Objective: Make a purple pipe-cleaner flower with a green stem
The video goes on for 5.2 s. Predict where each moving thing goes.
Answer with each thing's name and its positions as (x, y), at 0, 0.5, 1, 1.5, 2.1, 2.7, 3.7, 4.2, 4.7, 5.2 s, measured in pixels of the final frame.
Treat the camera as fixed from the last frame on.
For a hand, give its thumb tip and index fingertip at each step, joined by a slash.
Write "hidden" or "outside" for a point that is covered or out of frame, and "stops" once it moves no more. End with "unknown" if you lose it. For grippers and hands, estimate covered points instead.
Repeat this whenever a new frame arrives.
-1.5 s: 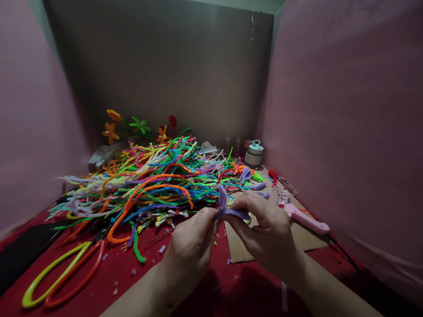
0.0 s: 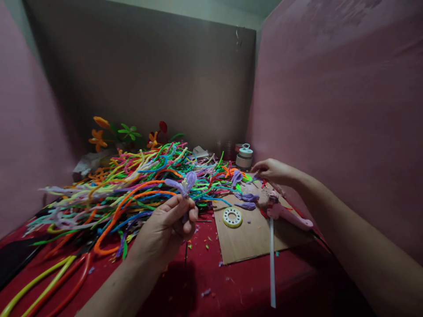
purple pipe-cleaner flower on stem: (184, 188) (198, 196) (193, 194) (194, 192) (191, 190) (149, 177) (168, 179) (167, 180) (164, 179) (170, 180)
pink hot glue gun: (277, 210) (277, 210) (277, 210) (277, 208) (289, 200) (207, 183) (214, 194) stops
purple pipe-cleaner petal: (255, 175) (210, 202) (214, 203) (216, 197) (213, 192) (170, 173) (182, 179) (182, 178) (180, 178) (182, 180)
left hand: (191, 202)/(191, 206) (201, 207)/(203, 209) (201, 206)/(201, 207) (201, 206)/(201, 208) (197, 201)/(199, 204) (160, 185)/(161, 186) (172, 188)/(178, 195) (170, 188)/(177, 194) (168, 188)/(176, 192) (172, 188)/(178, 196)
right hand: (256, 176)/(251, 177) (212, 193)/(211, 195) (221, 200)/(218, 195) (277, 210)/(272, 194) (289, 210)/(282, 204) (220, 194)/(210, 199) (221, 206)/(215, 213) (223, 203)/(214, 209) (222, 206)/(213, 206) (222, 208)/(213, 209)

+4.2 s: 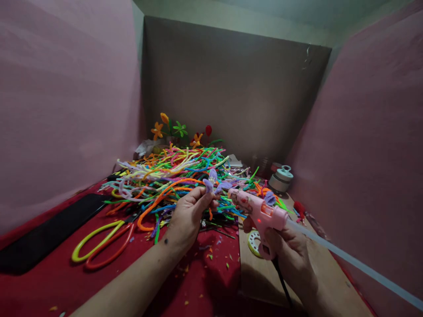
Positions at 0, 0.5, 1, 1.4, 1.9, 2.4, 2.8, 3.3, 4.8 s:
pink hot glue gun: (262, 214) (260, 215) (260, 216) (259, 217) (261, 216) (260, 218) (259, 218) (260, 220) (306, 235)
purple pipe-cleaner petal: (225, 186) (223, 185) (224, 188) (225, 189) (225, 187) (226, 189) (226, 189) (221, 185) (217, 180)
right hand: (265, 228)/(250, 229) (263, 230)/(249, 225) (263, 232)/(249, 229) (261, 233)/(251, 231) (265, 234)/(254, 236) (262, 235)/(253, 233) (260, 237)/(252, 234) (261, 234)/(254, 217) (295, 248)/(293, 245)

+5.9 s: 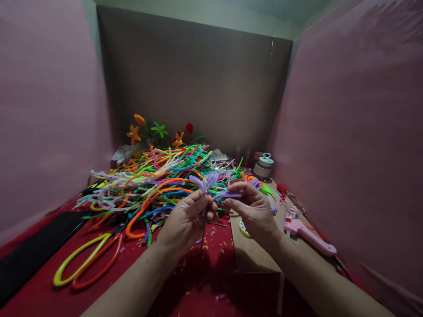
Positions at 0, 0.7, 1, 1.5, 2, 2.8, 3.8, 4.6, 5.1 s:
purple pipe-cleaner flower on stem: (206, 186) (219, 197) (221, 199) (224, 201) (224, 202) (223, 204) (229, 214) (222, 197) (207, 182)
purple pipe-cleaner petal: (229, 195) (235, 200) (237, 203) (240, 206) (239, 209) (235, 206) (241, 222) (233, 202) (208, 178)
left hand: (210, 198)/(211, 202) (220, 208)/(226, 213) (222, 210)/(226, 216) (224, 213)/(228, 222) (225, 216)/(226, 230) (223, 216)/(228, 226) (225, 232)/(229, 240) (218, 213)/(219, 223) (216, 197)/(217, 204)
right hand: (225, 202)/(229, 190) (229, 205)/(232, 203) (228, 207)/(231, 210) (233, 206)/(233, 212) (234, 207)/(230, 215) (227, 211)/(225, 216) (229, 224)/(228, 227) (221, 207)/(221, 205) (258, 184)/(253, 184)

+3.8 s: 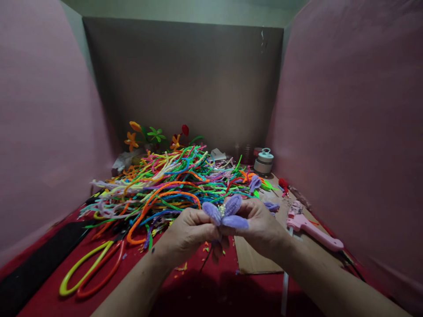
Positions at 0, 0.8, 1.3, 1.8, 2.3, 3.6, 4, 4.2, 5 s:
purple pipe-cleaner flower on stem: (223, 216) (217, 198) (201, 184) (205, 187) (206, 187) (219, 196) (217, 195) (218, 194) (210, 192)
purple pipe-cleaner petal: (235, 223) (228, 202) (201, 180) (207, 184) (208, 183) (220, 194) (218, 194) (218, 193) (210, 189)
purple pipe-cleaner petal: (254, 185) (254, 185) (256, 184) (253, 184) (256, 180) (239, 205) (237, 208) (238, 208) (254, 185)
left hand: (220, 235)/(224, 242) (214, 214)/(216, 224) (210, 198)/(213, 205) (215, 201)/(216, 210) (216, 202)/(217, 212) (225, 212)/(231, 207) (225, 211)/(228, 211) (225, 210)/(229, 211) (218, 206)/(220, 211)
right hand: (222, 227)/(222, 229) (215, 209)/(215, 207) (257, 181)/(252, 181) (254, 180)/(254, 176) (264, 174)/(259, 173) (240, 203)/(240, 190) (238, 209)/(237, 198) (241, 206)/(240, 196) (260, 179)/(253, 175)

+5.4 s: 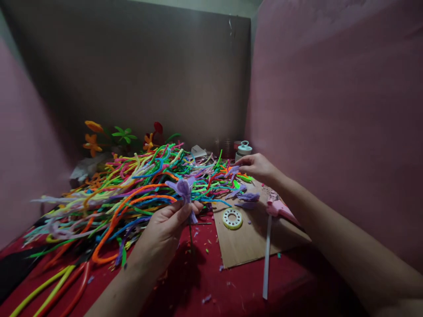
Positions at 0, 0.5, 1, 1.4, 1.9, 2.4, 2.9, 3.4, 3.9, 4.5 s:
purple pipe-cleaner flower on stem: (184, 190) (197, 199) (197, 197) (194, 197) (191, 195) (188, 193) (188, 195) (187, 193) (184, 192) (173, 188)
pink hot glue gun: (277, 208) (277, 208) (277, 208) (277, 208) (276, 205) (284, 235) (250, 233) (249, 232) (249, 232) (276, 202)
purple pipe-cleaner petal: (183, 188) (197, 194) (197, 194) (194, 194) (192, 193) (188, 190) (188, 190) (187, 189) (183, 188) (169, 182)
purple pipe-cleaner petal: (234, 170) (218, 208) (216, 209) (217, 206) (216, 205) (210, 201) (208, 201) (207, 201) (205, 199) (199, 191)
left hand: (195, 204)/(198, 206) (205, 213)/(209, 219) (205, 212)/(207, 218) (204, 213)/(205, 218) (201, 212)/(203, 214) (198, 208)/(203, 209) (196, 209)/(205, 209) (195, 208)/(203, 205) (193, 206)/(198, 207) (185, 202)/(189, 201)
right hand: (239, 169)/(235, 168) (220, 205)/(222, 200) (222, 207)/(225, 198) (255, 208)/(249, 195) (284, 211)/(278, 196) (273, 253)/(254, 223) (248, 247)/(228, 218) (245, 243)/(228, 217) (246, 250)/(230, 228) (284, 206)/(279, 199)

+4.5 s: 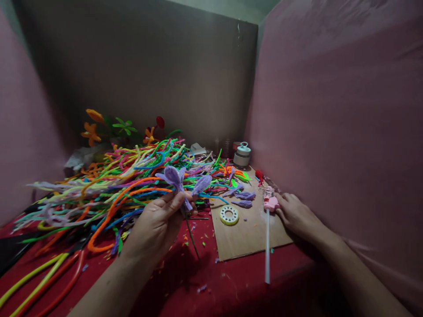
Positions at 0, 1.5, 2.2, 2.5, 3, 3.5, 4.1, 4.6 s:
purple pipe-cleaner flower on stem: (176, 180) (196, 196) (196, 195) (194, 194) (204, 219) (205, 223) (208, 207) (214, 206)
purple pipe-cleaner petal: (172, 174) (194, 197) (195, 196) (192, 199) (202, 236) (198, 242) (195, 211) (203, 196)
purple pipe-cleaner petal: (202, 185) (214, 191) (212, 191) (210, 186) (224, 217) (226, 228) (219, 220) (215, 213)
left hand: (187, 195)/(190, 194) (200, 216)/(205, 227) (198, 217)/(200, 226) (195, 215)/(199, 225) (205, 235)/(203, 252) (204, 239)/(207, 259) (207, 220)/(206, 200) (209, 222)/(211, 231)
right hand: (278, 206)/(273, 200) (206, 195)/(209, 194) (207, 191)/(206, 192) (201, 202)/(203, 194) (204, 227)/(206, 229) (207, 235)/(203, 243) (204, 210)/(199, 209) (207, 221)/(214, 225)

